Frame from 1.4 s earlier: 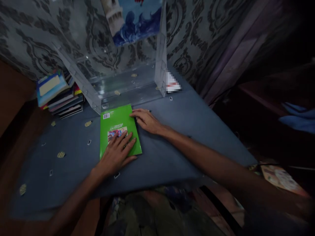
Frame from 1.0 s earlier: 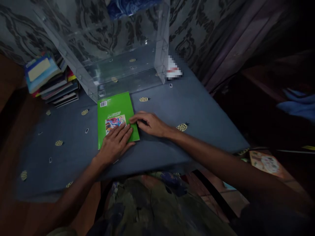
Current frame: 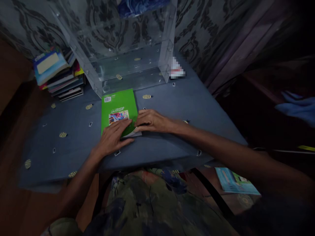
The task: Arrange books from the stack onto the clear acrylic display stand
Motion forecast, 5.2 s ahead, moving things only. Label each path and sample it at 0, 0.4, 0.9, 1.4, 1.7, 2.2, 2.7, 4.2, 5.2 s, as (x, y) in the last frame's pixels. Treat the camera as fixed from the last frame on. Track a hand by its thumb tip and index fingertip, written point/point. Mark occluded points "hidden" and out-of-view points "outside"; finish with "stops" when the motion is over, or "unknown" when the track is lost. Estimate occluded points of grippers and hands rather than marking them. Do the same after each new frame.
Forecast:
left hand: (134, 139)/(133, 121) (134, 140)/(133, 121) (135, 140)/(136, 123) (119, 122)/(117, 110) (115, 106)/(110, 99) (114, 102)/(113, 97) (114, 105)/(113, 99) (124, 100)/(128, 94) (128, 100)/(134, 94)
right hand: (135, 132)/(134, 132) (135, 131)/(135, 132) (140, 135)/(134, 133) (135, 132)/(132, 132) (122, 117)/(119, 112) (117, 104)/(115, 98) (116, 111)/(114, 102) (125, 105)/(125, 94) (129, 109)/(128, 98)

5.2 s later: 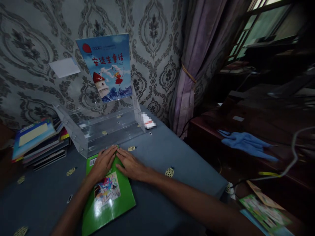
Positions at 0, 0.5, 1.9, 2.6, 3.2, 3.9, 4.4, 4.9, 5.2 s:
left hand: (114, 155)/(119, 148) (116, 157)/(121, 150) (117, 162)/(122, 154) (118, 169)/(123, 161) (119, 179)/(126, 171) (122, 188)/(130, 179) (127, 206)/(134, 191) (129, 221)/(130, 199) (129, 226)/(129, 202)
right hand: (115, 166)/(114, 154) (117, 171)/(115, 157) (118, 182)/(114, 165) (121, 192)/(116, 178) (127, 200)/(119, 190) (132, 211)/(120, 203) (135, 218)/(125, 215) (136, 219)/(127, 217) (136, 218)/(127, 218)

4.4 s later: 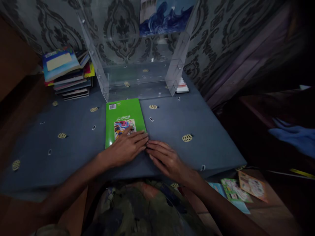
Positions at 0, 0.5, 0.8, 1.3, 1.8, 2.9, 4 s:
left hand: (144, 147)/(151, 139) (143, 156)/(146, 143) (142, 159)/(145, 145) (131, 161)/(132, 147) (127, 161)/(128, 146) (120, 156)/(120, 145) (114, 115)/(113, 107)
right hand: (150, 156)/(142, 151) (151, 157)/(144, 153) (151, 156)/(143, 153) (150, 156)/(142, 154) (141, 158)/(132, 154) (107, 144)/(102, 135) (119, 111)/(115, 106)

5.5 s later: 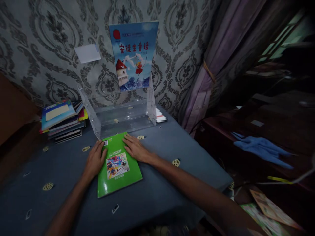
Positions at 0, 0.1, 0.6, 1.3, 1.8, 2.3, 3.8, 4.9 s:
green Journey to the West book: (118, 162) (118, 162) (116, 160) (118, 167) (131, 208) outside (123, 161) (123, 161)
left hand: (106, 150)/(105, 143) (105, 150)/(105, 143) (105, 149)/(105, 142) (107, 155)/(107, 146) (113, 186)/(112, 170) (94, 199)/(116, 190) (110, 150)/(108, 141) (113, 146)/(113, 139)
right hand: (124, 147)/(121, 140) (124, 150)/(121, 142) (127, 168)/(121, 157) (131, 206)/(125, 171) (162, 229)/(139, 221) outside/(139, 225) (115, 150)/(107, 143) (116, 147)/(114, 140)

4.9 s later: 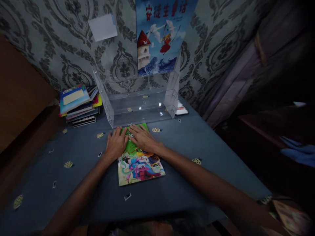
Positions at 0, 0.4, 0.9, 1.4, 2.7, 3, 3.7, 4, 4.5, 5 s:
left hand: (126, 136)/(127, 129) (130, 136)/(132, 129) (141, 134)/(142, 127) (145, 134)/(147, 126) (150, 145)/(153, 138) (153, 154)/(157, 146) (157, 175)/(163, 165) (159, 183)/(164, 170) (157, 190)/(163, 174) (160, 201)/(153, 173)
right hand: (130, 137)/(127, 130) (137, 134)/(135, 126) (145, 127)/(138, 123) (147, 126)/(140, 122) (153, 160)/(147, 147) (159, 170)/(150, 157) (166, 188)/(155, 172) (168, 192)/(157, 177) (170, 196)/(158, 186) (165, 194)/(153, 181)

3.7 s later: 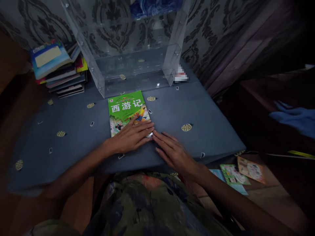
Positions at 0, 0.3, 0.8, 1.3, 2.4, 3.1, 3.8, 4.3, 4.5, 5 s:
green Journey to the West book: (129, 118) (129, 118) (129, 118) (129, 118) (131, 120) (132, 125) (129, 104) (133, 109) (134, 110) (140, 106)
left hand: (149, 138)/(156, 130) (150, 144)/(156, 134) (148, 150)/(156, 137) (150, 157)/(146, 137) (121, 115)/(116, 105) (114, 104)/(115, 104) (82, 76)/(98, 73) (97, 99)/(112, 93) (99, 95)/(115, 89) (110, 101)/(113, 102)
right hand: (157, 147)/(148, 135) (159, 150)/(149, 139) (160, 153)/(149, 146) (155, 152)/(144, 142) (131, 107)/(129, 98) (139, 116)/(139, 104) (162, 78)/(158, 58) (163, 89)/(147, 94) (164, 87)/(147, 92) (168, 90)/(158, 99)

